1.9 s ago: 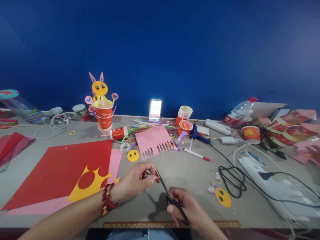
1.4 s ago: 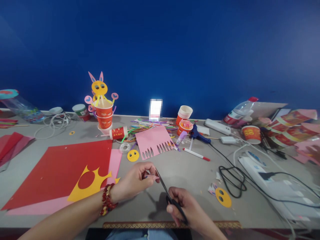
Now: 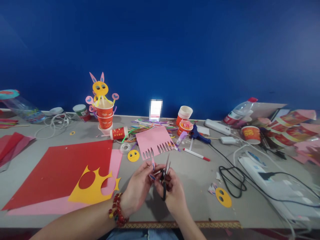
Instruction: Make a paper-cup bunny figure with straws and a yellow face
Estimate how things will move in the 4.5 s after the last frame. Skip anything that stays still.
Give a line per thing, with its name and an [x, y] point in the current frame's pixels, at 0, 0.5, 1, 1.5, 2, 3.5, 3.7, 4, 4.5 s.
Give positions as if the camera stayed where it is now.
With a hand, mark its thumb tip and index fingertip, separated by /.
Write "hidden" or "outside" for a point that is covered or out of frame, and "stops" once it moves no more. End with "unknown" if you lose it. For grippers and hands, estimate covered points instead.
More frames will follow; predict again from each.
black-handled scissors: [165, 176] [175, 174] [173, 173] [175, 172] [176, 176] [178, 176] [172, 180] [165, 186] [165, 185]
small pink paper bunny ear: [154, 164] [157, 167] [157, 169] [158, 171] [159, 174] [159, 175] [158, 169] stops
small pink paper bunny ear: [152, 177] [159, 170] [159, 171] [159, 172] [160, 175] [160, 175] [158, 169] stops
left hand: [156, 165]/[156, 165] [158, 167]/[158, 167] [159, 169]/[160, 173] [159, 170]/[161, 177] [160, 169]/[158, 175] [160, 172]/[159, 177] [159, 167]/[156, 173] stops
right hand: [152, 183]/[159, 177] [162, 174]/[168, 173] [160, 173]/[166, 172] [161, 173]/[167, 172] [159, 177]/[168, 174] [162, 182]/[167, 176] unknown

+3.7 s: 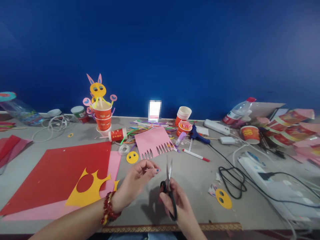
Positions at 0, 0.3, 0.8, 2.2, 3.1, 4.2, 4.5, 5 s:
black-handled scissors: [172, 182] [164, 188] [164, 188] [184, 169] [181, 168] [180, 164] [180, 165] [182, 168]
small pink paper bunny ear: [157, 171] [159, 170] [159, 171] [158, 176] [149, 172] [148, 169] stops
small pink paper bunny ear: [157, 171] [159, 171] [160, 171] [159, 177] [149, 173] [145, 170] stops
round yellow paper face: [132, 157] [132, 157] [132, 157] [132, 157] hidden [134, 158] [133, 162] [154, 179]
left hand: [158, 169]/[155, 175] [158, 167]/[156, 174] [159, 168]/[157, 175] [159, 173]/[156, 179] [149, 169]/[145, 164] [130, 162]/[139, 148] [131, 159]/[140, 149] [146, 181]/[151, 184]

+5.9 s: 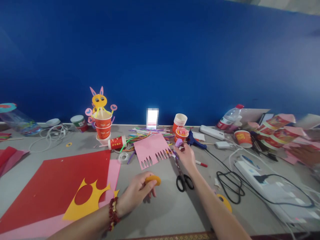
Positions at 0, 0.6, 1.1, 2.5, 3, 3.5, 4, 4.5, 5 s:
round yellow paper face: [153, 180] [155, 196] [135, 189] [155, 178] [155, 179] [154, 179] [154, 184] stops
purple glue stick: [178, 146] [161, 186] [185, 172] [179, 190] [183, 208] [176, 199] [165, 192] [168, 187] [165, 185]
purple glue stick cap: [179, 142] [153, 188] [131, 176] [136, 160] stops
left hand: [155, 180]/[157, 185] [153, 199]/[152, 195] [136, 188]/[130, 194] [156, 179]/[157, 183] [147, 183]/[157, 173] [151, 182]/[157, 177] [154, 185]/[153, 195] stops
right hand: [176, 145]/[179, 145] [152, 192]/[157, 184] [180, 176]/[179, 173] [174, 189]/[175, 184] [177, 206]/[178, 197] [170, 197]/[173, 190] [160, 189]/[160, 182] [162, 185]/[162, 180] [162, 183]/[162, 179]

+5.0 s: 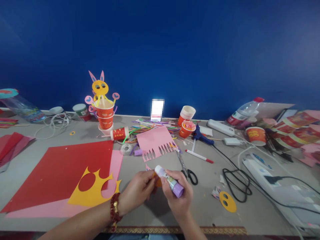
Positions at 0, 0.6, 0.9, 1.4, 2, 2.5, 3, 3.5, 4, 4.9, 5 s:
purple glue stick: [170, 181] [172, 180] [172, 181] [175, 181] [175, 184] [177, 186] [175, 188] [169, 190] [169, 190] [177, 186] [173, 186]
left hand: [157, 178]/[156, 188] [158, 178]/[157, 188] [157, 180]/[157, 188] [158, 180]/[157, 189] [159, 180]/[158, 190] [160, 179]/[159, 190] [160, 180]/[160, 192] [160, 181]/[159, 191] [156, 184]/[158, 190] stops
right hand: [165, 178]/[166, 174] [166, 177]/[166, 175] [167, 176]/[167, 174] [170, 176]/[170, 175] [170, 177]/[171, 176] [170, 180]/[172, 178] [167, 182]/[170, 178] [162, 184]/[164, 180] [164, 182]/[166, 179] [169, 179]/[171, 176] [168, 180]/[170, 177]

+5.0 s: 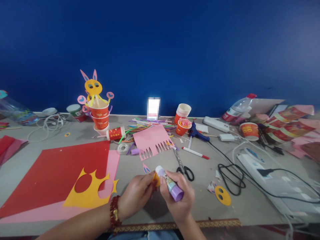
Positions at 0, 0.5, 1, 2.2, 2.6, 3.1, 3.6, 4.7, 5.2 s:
round yellow paper face: [156, 179] [156, 175] [157, 174] [154, 174] [149, 167] [128, 153] [127, 154] hidden [147, 162]
purple glue stick: [169, 183] [170, 184] [166, 187] [197, 168] [173, 166] [149, 153] [145, 158] [157, 167] [183, 138]
purple glue stick cap: [134, 151] [134, 151] [134, 151] [134, 151] [134, 151] [134, 151] [136, 156] [149, 160] [189, 134]
left hand: [154, 182]/[158, 185] [157, 178]/[158, 187] [156, 180]/[157, 188] [154, 175]/[156, 178] [147, 167]/[146, 167] [129, 153]/[130, 150] [127, 154]/[129, 154] unknown
right hand: [164, 178]/[166, 174] [164, 179]/[166, 175] [161, 181]/[162, 177] [206, 168]/[196, 166] [172, 171]/[168, 163] [151, 157]/[147, 151] [146, 160]/[145, 159] [156, 170]/[154, 162] [180, 140]/[181, 141]

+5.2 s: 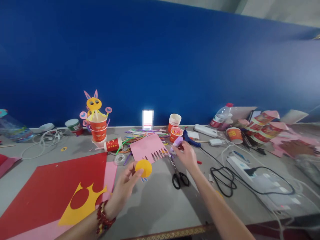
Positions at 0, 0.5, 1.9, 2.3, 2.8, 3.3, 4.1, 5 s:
small pink paper bunny ear: [145, 179] [145, 179] [145, 179] [144, 176] [148, 172] [151, 168] stops
round yellow paper face: [143, 169] [148, 175] [136, 166] [136, 170] [138, 172] [144, 178] stops
left hand: [144, 168]/[144, 168] [148, 173]/[147, 176] [133, 165]/[129, 167] [135, 170]/[132, 171] [136, 171]/[134, 173] [142, 178]/[139, 180] [145, 177]/[141, 180] [145, 176]/[140, 179]
right hand: [173, 147]/[175, 148] [174, 147]/[178, 146] [158, 175]/[156, 178] [148, 178]/[146, 177] [148, 179]/[144, 177] [151, 167]/[151, 168] [151, 165]/[153, 170] [150, 166]/[153, 171]

